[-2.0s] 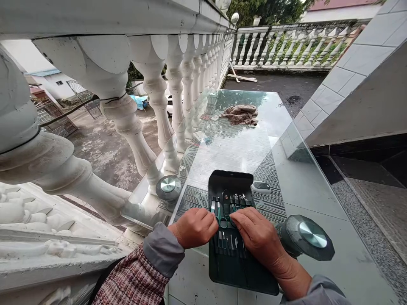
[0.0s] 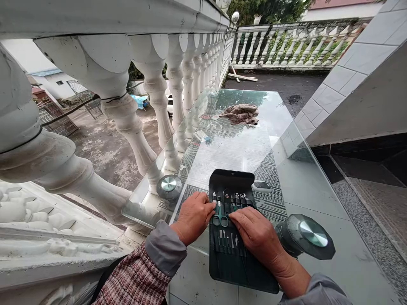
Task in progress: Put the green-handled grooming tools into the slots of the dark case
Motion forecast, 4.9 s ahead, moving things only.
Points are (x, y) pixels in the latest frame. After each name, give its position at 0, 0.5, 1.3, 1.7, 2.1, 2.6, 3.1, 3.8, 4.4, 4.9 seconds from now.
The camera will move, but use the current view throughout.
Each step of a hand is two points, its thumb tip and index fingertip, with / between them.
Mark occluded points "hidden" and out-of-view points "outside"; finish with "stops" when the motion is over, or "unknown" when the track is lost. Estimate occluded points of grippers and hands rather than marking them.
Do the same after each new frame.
left hand: (213, 211)/(214, 209) (212, 209)/(213, 205) (212, 209)/(213, 206) (216, 224)/(210, 214) (215, 224)/(210, 214) (215, 222)/(210, 213) (215, 220)/(211, 213) (222, 222)/(220, 205) (220, 216)/(220, 199) (229, 219)/(234, 216)
right hand: (237, 219)/(229, 219) (235, 221)/(228, 219) (227, 217)/(224, 221) (236, 214)/(232, 215) (234, 215)/(232, 216) (235, 215)/(232, 216) (237, 214)/(234, 214) (237, 214)/(232, 202) (268, 206)/(266, 194) (268, 218)/(264, 214)

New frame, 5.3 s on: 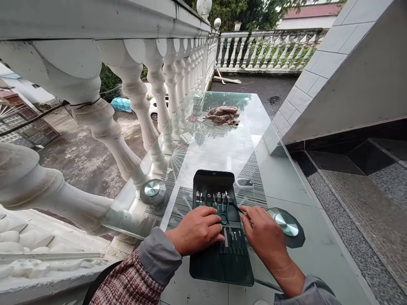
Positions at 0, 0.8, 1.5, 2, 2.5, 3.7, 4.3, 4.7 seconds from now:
long green-handled cuticle nipper: (238, 209) (239, 211) (244, 218) (244, 218) (243, 213) (240, 210) stops
left hand: (227, 240)/(221, 231) (209, 219)/(213, 211) (200, 222)/(206, 209) (197, 212)/(203, 197) (202, 208)/(208, 194) (208, 209)/(214, 194) (208, 209)/(211, 207) (208, 213)/(211, 205)
right hand: (241, 213)/(240, 210) (249, 218)/(246, 210) (256, 232)/(251, 224) (249, 227)/(242, 220) (253, 218)/(249, 211) (245, 213)/(246, 218) stops

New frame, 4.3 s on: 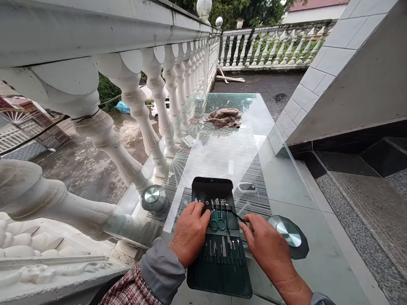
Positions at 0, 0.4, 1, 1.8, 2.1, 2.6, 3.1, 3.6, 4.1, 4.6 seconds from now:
long green-handled cuticle nipper: (238, 216) (238, 217) (237, 218) (238, 222) (238, 220) (238, 219) (242, 226) (265, 215) (268, 214) (271, 214)
right hand: (241, 222)/(244, 222) (242, 222)/(245, 225) (242, 223)/(242, 224) (245, 227)/(246, 233) (244, 226)/(244, 229) (242, 222)/(242, 225) (252, 235)/(255, 244) (274, 224)/(274, 229) (250, 210)/(249, 207) (215, 199)/(219, 201)

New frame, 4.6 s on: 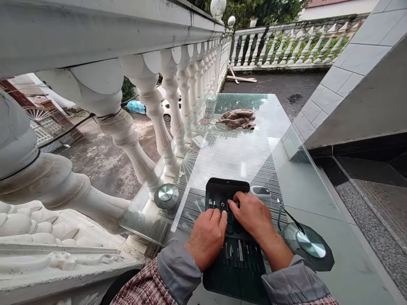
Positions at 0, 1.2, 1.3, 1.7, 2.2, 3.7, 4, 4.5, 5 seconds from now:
pair of small green nail clippers: hidden hidden (268, 207) (278, 214) (286, 221) stops
green-handled small scissors: (232, 222) (232, 222) (232, 222) (232, 222) (232, 223) (268, 212) (261, 216) (270, 220) (281, 224)
left hand: (222, 223)/(225, 213) (222, 225)/(226, 213) (222, 225)/(225, 213) (221, 225)/(225, 213) (221, 225)/(226, 214) (220, 226)/(226, 213) (219, 224)/(225, 213) (204, 218)/(206, 221) (209, 227)/(207, 226)

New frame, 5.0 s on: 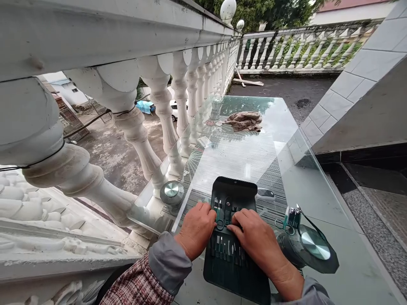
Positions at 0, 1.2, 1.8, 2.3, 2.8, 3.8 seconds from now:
large green nail clipper: (228, 212) (227, 206) (220, 207) (275, 213) (281, 210) (281, 210)
right hand: (230, 222)/(235, 228) (226, 203)/(228, 199) (218, 202)/(225, 203) (274, 200)/(271, 201) (245, 215)/(243, 216) (220, 226)/(224, 232)

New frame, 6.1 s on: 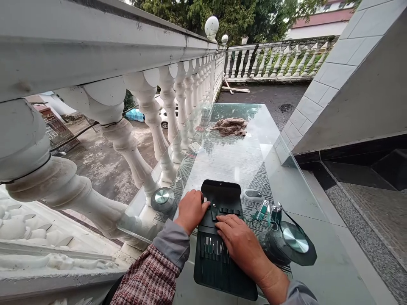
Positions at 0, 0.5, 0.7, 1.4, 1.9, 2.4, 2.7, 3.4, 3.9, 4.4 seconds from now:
small green tweezers: (205, 201) (210, 195) (211, 188) (249, 215) (255, 208) (260, 205) (260, 205) (260, 205) (260, 205) hidden
left hand: (207, 203)/(202, 202) (209, 196)/(207, 199) (211, 188)/(209, 193) (229, 208)/(228, 206) (213, 224)/(215, 216) (207, 231)/(211, 226) (217, 252)/(219, 232) (229, 294)/(235, 242) unknown
right hand: (221, 229)/(214, 227) (222, 229)/(215, 228) (221, 229)/(215, 229) (250, 212)/(250, 212) (260, 210)/(256, 208) (258, 222)/(252, 214) (264, 233)/(257, 219) (288, 233)/(286, 220) (283, 226)/(286, 219) (273, 224)/(274, 212)

